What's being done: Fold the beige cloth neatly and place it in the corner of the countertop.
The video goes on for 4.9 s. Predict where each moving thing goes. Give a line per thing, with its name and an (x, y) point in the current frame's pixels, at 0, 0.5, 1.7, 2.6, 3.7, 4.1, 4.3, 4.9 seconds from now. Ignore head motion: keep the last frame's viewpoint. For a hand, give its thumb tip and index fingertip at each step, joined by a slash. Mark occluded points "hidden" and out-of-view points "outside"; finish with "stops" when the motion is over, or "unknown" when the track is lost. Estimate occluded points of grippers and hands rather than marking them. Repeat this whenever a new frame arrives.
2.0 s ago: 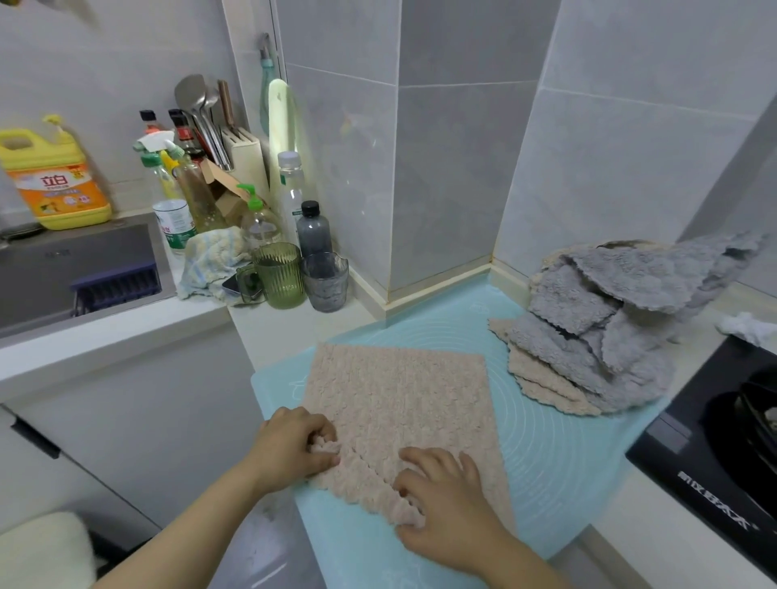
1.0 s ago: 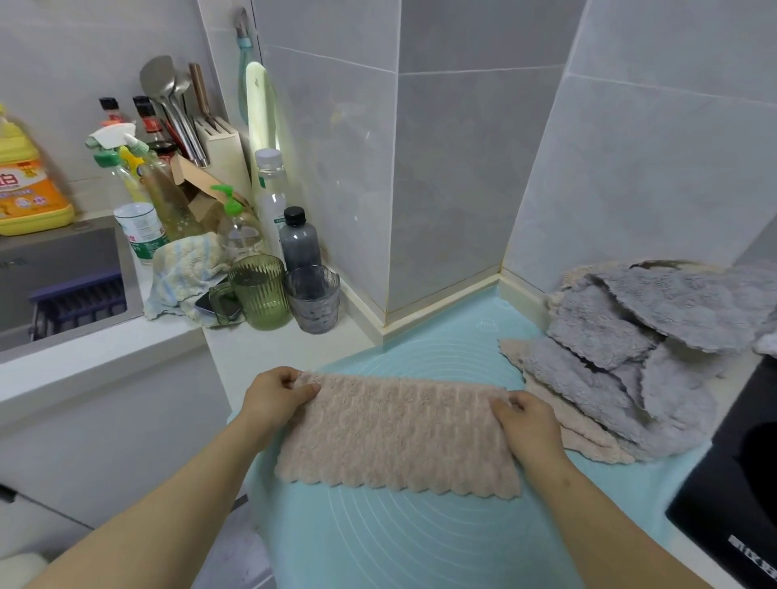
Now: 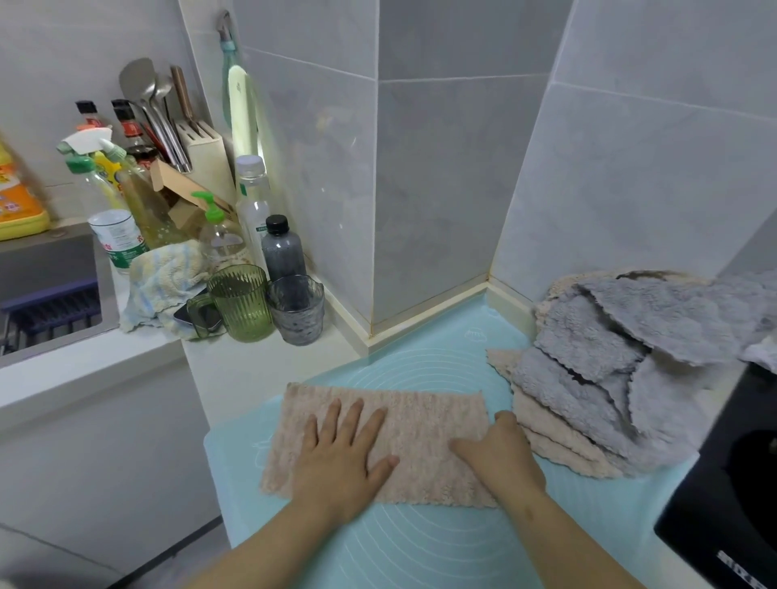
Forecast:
beige cloth: (395, 443) (395, 445) (326, 440) (328, 434) hidden hidden hidden hidden
left hand: (393, 458)/(384, 397) (381, 434)/(377, 391) (296, 450)/(297, 425) (323, 435)/(291, 390) unknown
right hand: (448, 435)/(489, 420) (460, 433)/(475, 432) (371, 423)/(366, 410) (338, 448)/(359, 423) unknown

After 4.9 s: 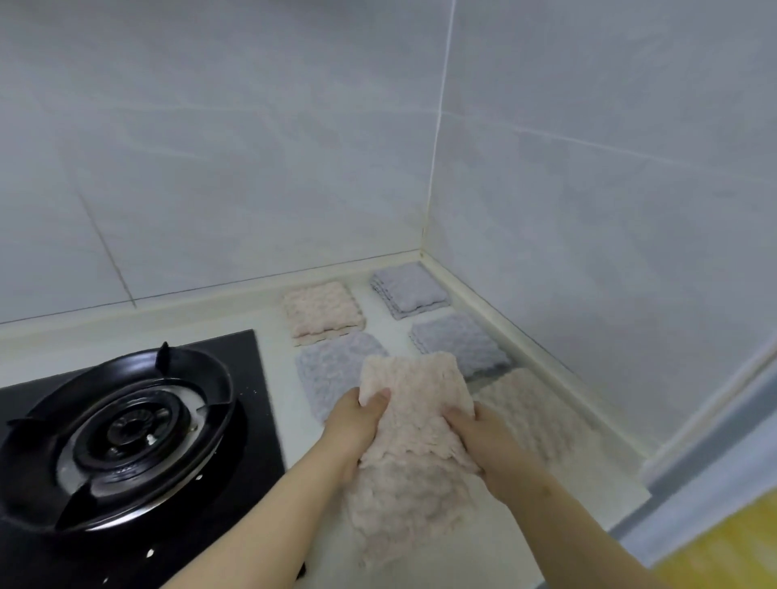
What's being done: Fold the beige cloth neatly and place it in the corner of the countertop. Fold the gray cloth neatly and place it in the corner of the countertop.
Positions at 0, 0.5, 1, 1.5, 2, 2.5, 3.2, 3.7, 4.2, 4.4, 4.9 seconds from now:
beige cloth: (415, 409) (440, 328) (419, 280) (410, 273) (408, 281) (410, 282) (410, 282) hidden hidden hidden hidden
left hand: (387, 384)/(386, 392) (408, 314)/(404, 320) (393, 278)/(393, 284) (391, 274)/(383, 273) (404, 282)/(397, 269) (405, 287)/(390, 274) (325, 369)/(312, 350) outside unknown
right hand: (442, 401)/(437, 398) (454, 328)/(444, 323) (435, 281)/(431, 280) (429, 269)/(433, 259) (413, 278)/(412, 262) (413, 282)/(413, 268) (350, 362)/(342, 360) outside unknown

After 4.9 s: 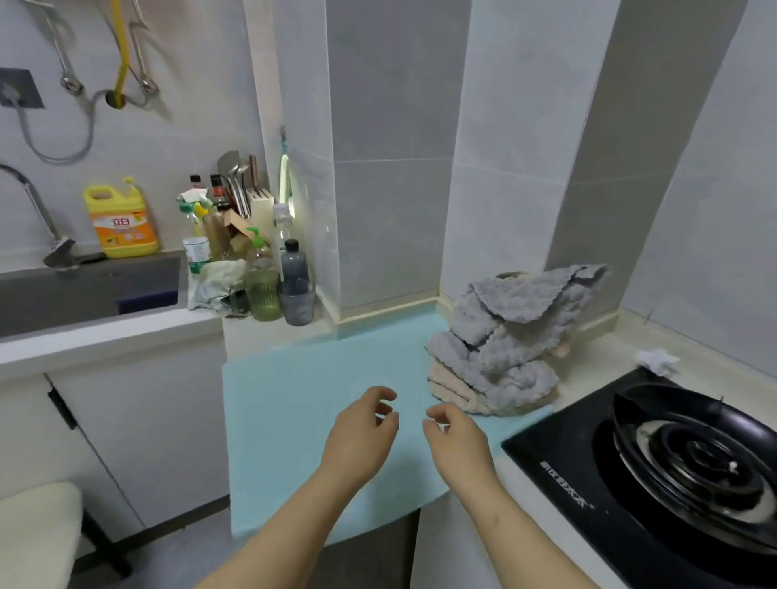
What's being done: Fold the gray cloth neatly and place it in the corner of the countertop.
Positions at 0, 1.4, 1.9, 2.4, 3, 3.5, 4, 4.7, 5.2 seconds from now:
gray cloth: (532, 301) (425, 308) (382, 328) (342, 370) (297, 392) (299, 403) (314, 410) (314, 415) (324, 413)
left hand: (393, 405)/(396, 388) (372, 322)/(378, 317) (363, 339)/(366, 315) (297, 370)/(298, 352) (261, 393)/(255, 380) (273, 404)/(280, 367) (300, 372)/(304, 372) (288, 378)/(302, 390) (288, 403)/(281, 366)
right hand: (429, 417)/(424, 406) (413, 337)/(416, 322) (387, 336)/(382, 344) (333, 372)/(344, 380) (300, 401)/(308, 373) (303, 409)/(306, 410) (316, 393)/(306, 392) (338, 398)/(326, 401) (371, 411)/(366, 399)

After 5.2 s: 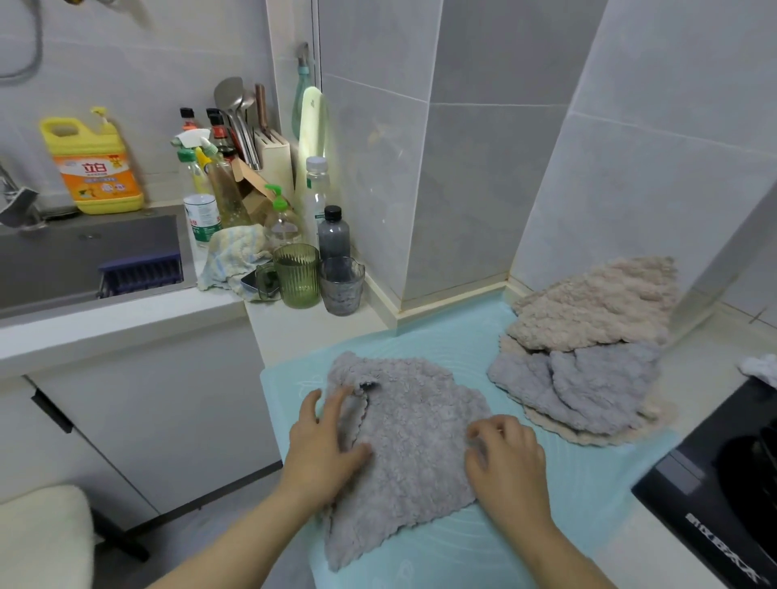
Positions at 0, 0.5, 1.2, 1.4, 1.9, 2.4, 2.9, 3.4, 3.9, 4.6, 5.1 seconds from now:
gray cloth: (407, 447) (407, 430) (403, 468) (392, 452) (397, 435) (400, 439) (401, 444) (403, 438) (402, 424) (392, 463) (397, 437)
left hand: (365, 439)/(348, 385) (367, 507)/(382, 497) (366, 400)/(352, 352) (346, 370)/(334, 341) (311, 343)/(312, 335) (357, 470)/(367, 468) (353, 536)/(352, 510) (318, 524)/(340, 495) (320, 464)/(335, 458) (306, 473)/(307, 469) (315, 386)/(312, 380)
right hand: (474, 450)/(465, 434) (442, 483)/(432, 478) (448, 393)/(449, 380) (434, 380)/(441, 369) (466, 354)/(481, 332) (445, 477)/(448, 480) (447, 548)/(434, 496) (472, 549)/(443, 508) (479, 512)/(465, 511) (481, 515)/(502, 514) (486, 419)/(484, 428)

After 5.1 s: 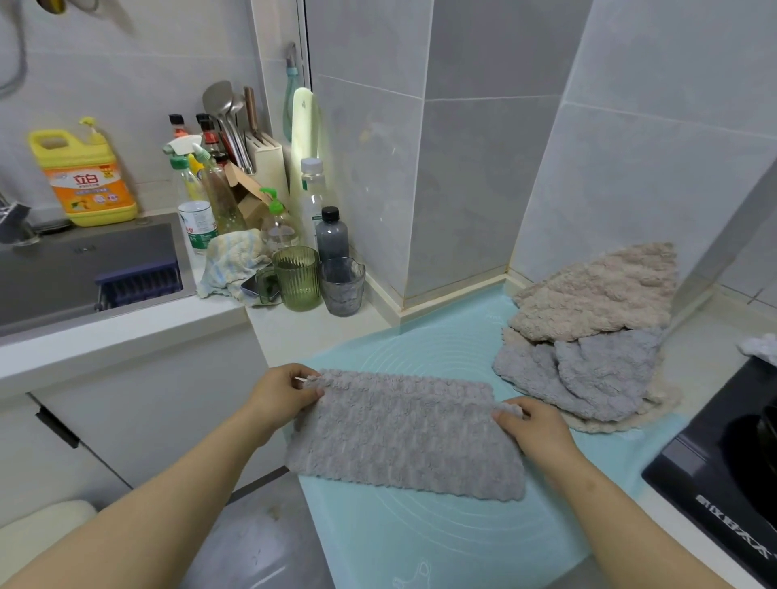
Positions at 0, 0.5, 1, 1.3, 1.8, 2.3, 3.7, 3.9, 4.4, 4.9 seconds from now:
gray cloth: (407, 435) (405, 421) (405, 422) (409, 421) (409, 420) (391, 410) (352, 413) (353, 415) (356, 425) (566, 499)
left hand: (322, 388)/(319, 382) (322, 370)/(321, 373) (328, 365)/(317, 341) (399, 412)/(379, 374) (397, 423)/(384, 385) (371, 353)/(391, 375) (342, 402)/(336, 372) (343, 401)/(337, 369) (352, 414)/(328, 409) (558, 476)/(542, 463)
right hand: (494, 412)/(493, 421) (484, 379)/(487, 392) (479, 382)/(499, 376) (469, 416)/(503, 420) (489, 418)/(506, 436) (413, 393)/(404, 385) (356, 414)/(370, 379) (354, 408)/(371, 380) (361, 423)/(395, 414) (599, 507)/(588, 498)

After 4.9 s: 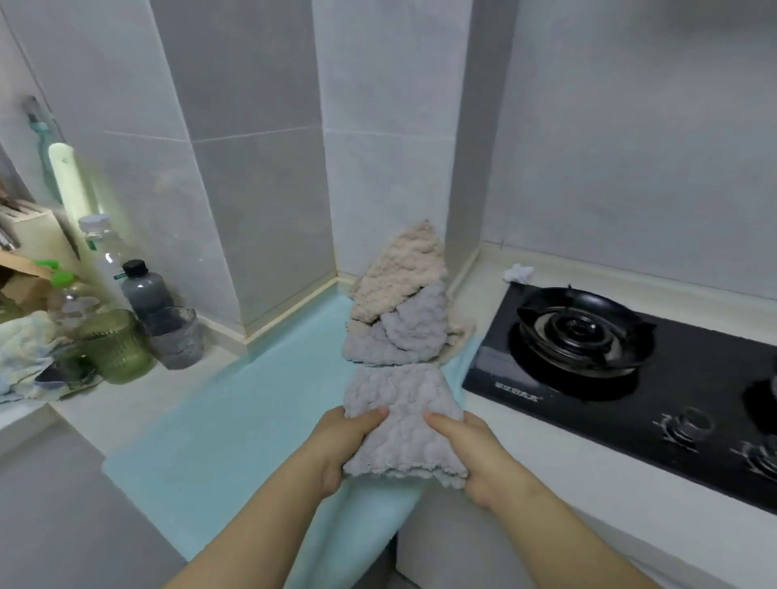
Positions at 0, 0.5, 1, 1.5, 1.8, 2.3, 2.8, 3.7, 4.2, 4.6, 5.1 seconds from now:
gray cloth: (403, 421) outside outside outside outside outside outside outside outside hidden hidden
left hand: (391, 407)/(384, 407) outside outside outside outside outside outside outside outside outside (573, 571)/(554, 543)
right hand: (421, 414)/(416, 413) outside outside outside outside outside outside outside outside outside (598, 517)/(592, 531)

